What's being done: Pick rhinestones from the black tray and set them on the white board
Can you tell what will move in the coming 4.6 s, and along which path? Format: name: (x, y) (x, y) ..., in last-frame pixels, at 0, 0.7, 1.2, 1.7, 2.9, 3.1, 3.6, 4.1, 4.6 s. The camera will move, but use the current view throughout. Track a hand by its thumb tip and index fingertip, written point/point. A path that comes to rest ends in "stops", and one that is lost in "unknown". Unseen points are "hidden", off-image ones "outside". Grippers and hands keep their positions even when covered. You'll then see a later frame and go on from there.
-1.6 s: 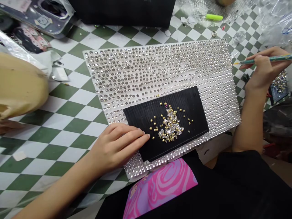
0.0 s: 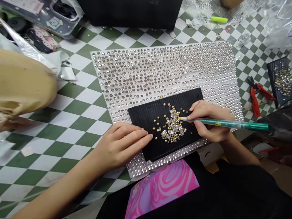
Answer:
green rhinestone picker pen with yellow tip: (224, 123) (239, 117) (277, 75) (268, 75) (284, 78) (251, 112) (219, 129) (267, 100) (278, 69)
right hand: (193, 123)/(188, 122) (205, 113)/(203, 107) (260, 67)/(259, 67) (251, 69)/(254, 68) (267, 74)/(269, 67) (221, 105)/(223, 95) (190, 125)/(183, 126) (240, 96)/(238, 91) (253, 69)/(261, 66)

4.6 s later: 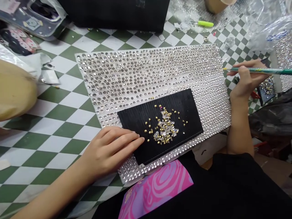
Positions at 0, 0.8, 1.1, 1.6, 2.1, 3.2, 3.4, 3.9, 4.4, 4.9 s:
green rhinestone picker pen with yellow tip: (259, 71) (259, 64) (259, 63) (258, 63) (267, 69) (215, 115) (214, 115) (213, 115) (200, 89) (196, 91)
right hand: (239, 71)/(245, 68) (233, 65)/(238, 66) (235, 65)/(244, 62) (233, 65)/(240, 64) (250, 67)/(257, 57) (187, 114)/(185, 113) (186, 116)/(184, 113) (187, 114)/(184, 111) (173, 90)/(173, 92) (171, 92)/(170, 94)

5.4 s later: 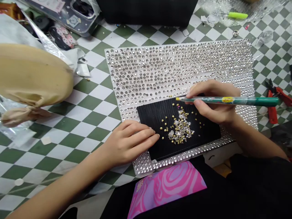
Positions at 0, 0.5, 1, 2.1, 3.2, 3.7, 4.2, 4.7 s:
green rhinestone picker pen with yellow tip: (227, 100) (227, 103) (225, 104) (229, 93) (226, 100) (230, 100) (235, 97) (231, 92)
right hand: (193, 103)/(189, 102) (191, 107)/(188, 108) (188, 109)/(186, 108) (195, 89)/(193, 91) (190, 104)/(187, 104) (194, 102)/(191, 104) (200, 94)/(197, 95) (199, 88)/(198, 90)

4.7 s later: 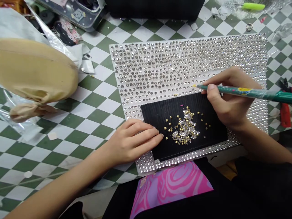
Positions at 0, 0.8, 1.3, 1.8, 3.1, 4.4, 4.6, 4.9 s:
green rhinestone picker pen with yellow tip: (244, 92) (248, 93) (249, 93) (247, 91) (245, 115) (253, 90) stops
right hand: (207, 87)/(206, 89) (212, 87)/(208, 92) (211, 87)/(209, 91) (212, 85)/(209, 91) (205, 110)/(205, 117) (219, 84)/(212, 87) (217, 84)/(212, 87) (216, 83)/(212, 88)

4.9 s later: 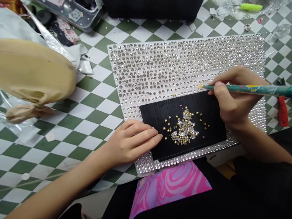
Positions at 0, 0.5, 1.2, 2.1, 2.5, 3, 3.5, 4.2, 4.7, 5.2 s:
green rhinestone picker pen with yellow tip: (250, 89) (242, 113) (256, 84) (250, 111) (241, 118) (260, 82) (255, 81) (244, 117) (243, 123) (261, 83)
right hand: (214, 84)/(210, 89) (204, 113)/(200, 118) (222, 81)/(217, 83) (209, 107)/(206, 112) (201, 116)/(197, 122) (229, 80)/(223, 81) (221, 80)/(218, 83) (205, 115)/(204, 122) (204, 117)/(204, 125) (229, 78)/(221, 80)

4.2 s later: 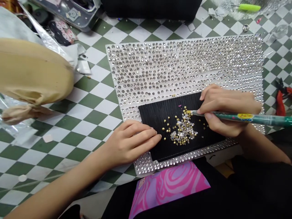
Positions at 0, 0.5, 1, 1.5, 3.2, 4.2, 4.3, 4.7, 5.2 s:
green rhinestone picker pen with yellow tip: (243, 117) (242, 123) (259, 83) (257, 83) (279, 116) (241, 134) (256, 130) (268, 90) (258, 96)
right hand: (204, 115)/(203, 122) (203, 117)/(203, 125) (228, 79)/(220, 81) (225, 79)/(220, 84) (234, 111)/(234, 98) (202, 125)/(195, 123) (210, 118)/(203, 114) (230, 86)/(228, 80) (224, 91)/(220, 87)

